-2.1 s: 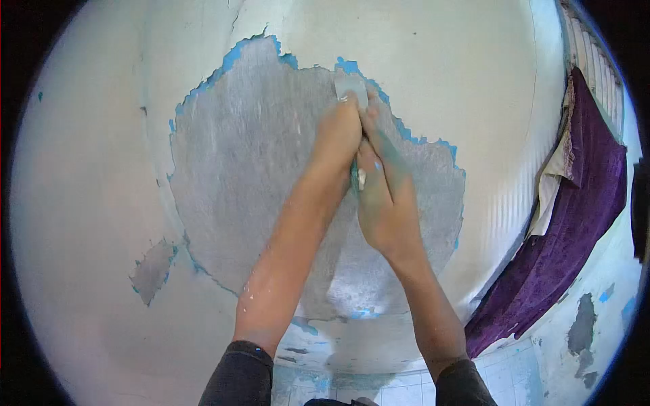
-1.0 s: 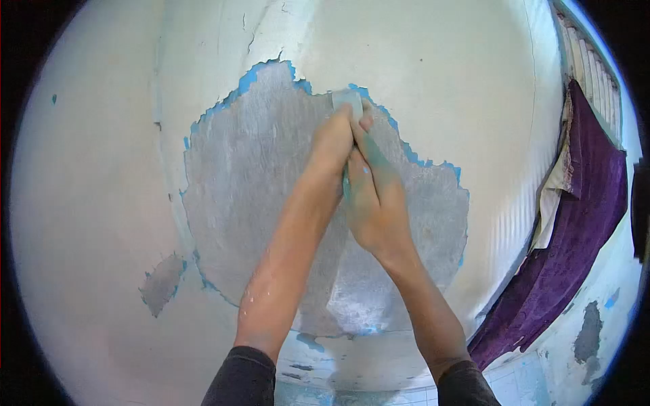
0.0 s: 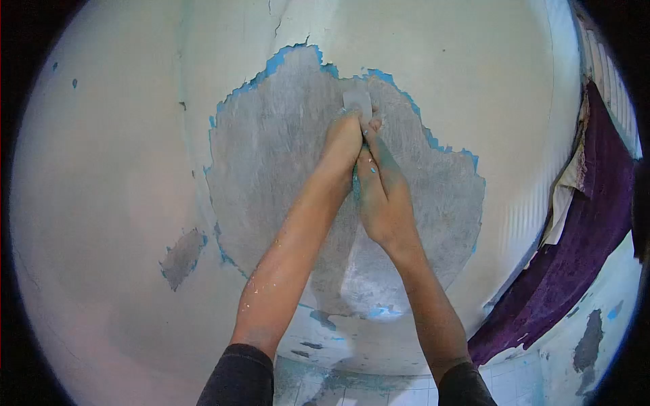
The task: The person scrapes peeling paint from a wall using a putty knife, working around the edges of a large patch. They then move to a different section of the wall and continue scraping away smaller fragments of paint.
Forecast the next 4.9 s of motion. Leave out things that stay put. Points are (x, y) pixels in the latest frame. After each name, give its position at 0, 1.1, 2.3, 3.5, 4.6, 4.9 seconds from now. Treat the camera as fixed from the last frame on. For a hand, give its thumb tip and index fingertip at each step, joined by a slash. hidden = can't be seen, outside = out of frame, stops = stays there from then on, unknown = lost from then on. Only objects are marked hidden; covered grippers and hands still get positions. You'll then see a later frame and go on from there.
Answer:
putty knife with green handle: (361, 137) (338, 136) (326, 121) (314, 90) (319, 98) (323, 108)
left hand: (363, 111)/(375, 109) (338, 101)/(358, 109) (328, 94)/(346, 99) (319, 65)/(337, 71) (327, 71)/(345, 79) (326, 80)/(344, 88)
right hand: (368, 152)/(371, 120) (333, 128)/(320, 138) (318, 120)/(304, 127) (306, 99)/(294, 107) (308, 101)/(296, 107) (314, 114)/(303, 119)

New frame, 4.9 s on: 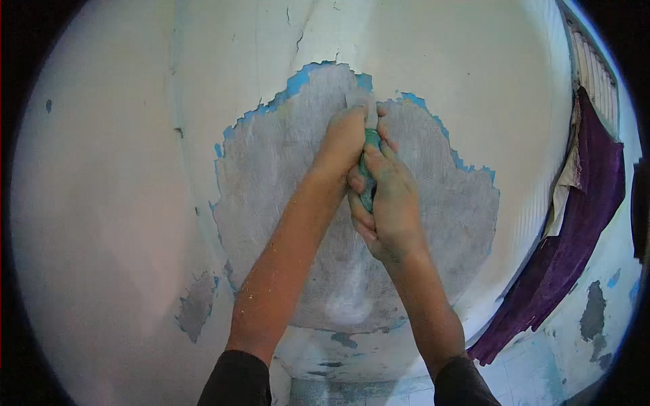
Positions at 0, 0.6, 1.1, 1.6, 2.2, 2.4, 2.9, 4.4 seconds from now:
putty knife with green handle: (372, 138) (372, 150) (373, 147) (349, 133) (356, 148) (360, 148) (370, 129) (369, 130)
left hand: (367, 105)/(383, 114) (365, 117)/(382, 123) (364, 112)/(389, 123) (355, 153)/(345, 134) (357, 157)/(348, 138) (346, 142)/(366, 146) (369, 105)/(395, 113) (375, 104)/(388, 104)
right hand: (375, 149)/(357, 152) (377, 164)/(357, 171) (377, 184)/(388, 144) (351, 165)/(366, 130) (360, 172)/(374, 143) (365, 178)/(376, 144) (372, 172)/(380, 132) (369, 162)/(379, 125)

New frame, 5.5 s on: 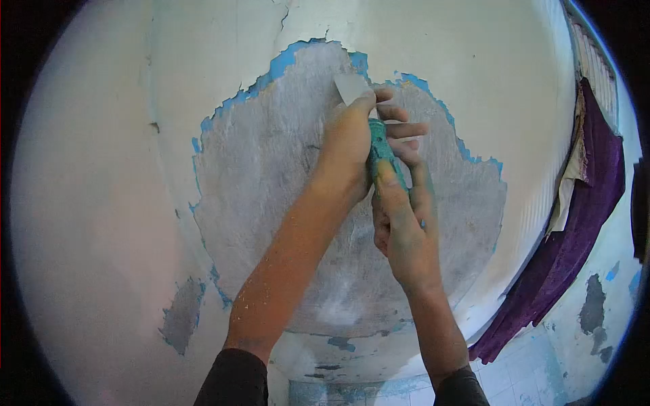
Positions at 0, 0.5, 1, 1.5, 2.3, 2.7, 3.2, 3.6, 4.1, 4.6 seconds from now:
putty knife with green handle: (375, 129) (377, 129) (380, 119) (373, 108) (375, 125) (360, 97) (372, 111) (372, 145) (385, 144) (392, 149)
left hand: (371, 95)/(392, 94) (369, 91)/(385, 94) (377, 82)/(387, 85) (372, 79)/(385, 89) (373, 74)/(383, 87) (363, 62)/(376, 75) (372, 66)/(382, 79) (371, 98)/(384, 111) (382, 98)/(392, 110) (385, 100)/(397, 117)
right hand: (390, 167)/(385, 147) (400, 145)/(378, 164) (402, 133)/(383, 156) (393, 125)/(366, 128) (387, 138)/(362, 140) (375, 112)/(351, 114) (387, 115)/(364, 127) (377, 191)/(392, 160) (376, 189)/(400, 147) (388, 193)/(397, 156)

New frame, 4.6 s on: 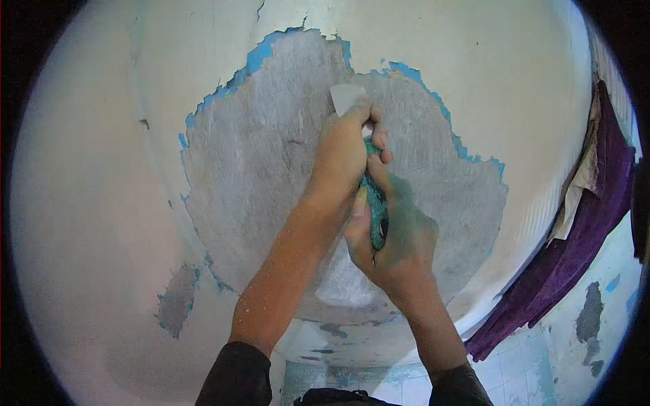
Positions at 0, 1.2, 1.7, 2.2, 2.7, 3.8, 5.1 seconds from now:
putty knife with green handle: (370, 150) (367, 142) (366, 144) (363, 141) (364, 135) (462, 239) (489, 202)
left hand: (366, 93)/(379, 113) (367, 93)/(377, 107) (369, 97)/(377, 109) (367, 97)/(374, 108) (366, 86)/(374, 103) (459, 211)/(473, 228) (495, 174)/(499, 177)
right hand: (361, 200)/(373, 159) (353, 192)/(370, 154) (355, 197)/(367, 161) (351, 191)/(363, 157) (355, 189)/(368, 150) (460, 274)/(469, 244) (489, 251)/(479, 229)

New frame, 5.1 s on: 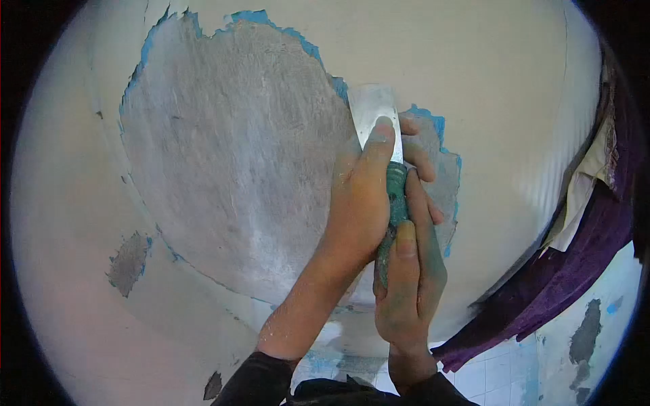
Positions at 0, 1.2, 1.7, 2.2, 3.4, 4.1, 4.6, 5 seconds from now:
putty knife with green handle: (394, 175) (377, 178) (372, 178) (364, 199) (361, 209) (356, 190) (353, 191) (348, 191)
left hand: (386, 122)/(419, 134) (369, 130)/(390, 131) (365, 132)/(388, 133) (355, 149)/(378, 148) (351, 151)/(375, 150) (347, 137)/(371, 135) (344, 136)/(369, 140) (339, 139)/(368, 138)
right hand: (393, 255)/(392, 217) (394, 250)/(395, 195) (379, 257)/(392, 201) (378, 261)/(378, 213) (371, 262)/(381, 213) (372, 254)/(377, 193) (366, 255)/(379, 194) (363, 260)/(366, 193)

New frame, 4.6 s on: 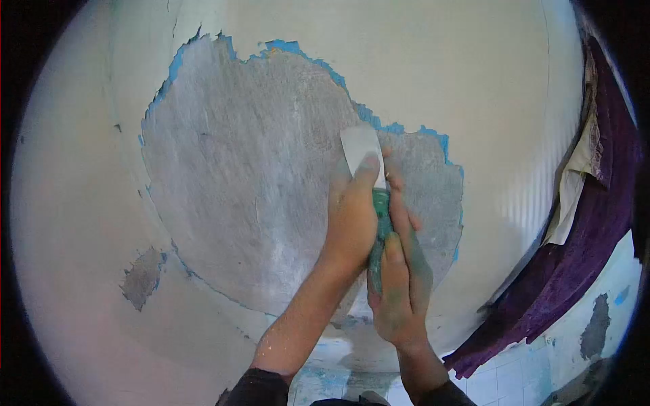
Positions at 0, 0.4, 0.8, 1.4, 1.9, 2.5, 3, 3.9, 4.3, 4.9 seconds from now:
putty knife with green handle: (380, 198) (377, 198) (371, 191) (368, 166) (369, 174) (375, 190) (399, 223) (461, 229) (459, 239) (453, 240)
left hand: (371, 153)/(388, 156) (367, 155)/(388, 155) (363, 147)/(386, 145) (358, 126)/(380, 124) (359, 129)/(378, 131) (363, 145)/(385, 144) (396, 185)/(412, 191) (434, 205)/(475, 216) (432, 209)/(472, 217) (429, 207)/(463, 218)
right hand: (396, 248)/(400, 200) (396, 249)/(391, 199) (389, 238)/(386, 195) (390, 216)/(387, 175) (393, 228)/(386, 180) (389, 233)/(383, 194) (406, 267)/(403, 234) (472, 264)/(473, 225) (464, 273)/(470, 232) (462, 271)/(462, 230)

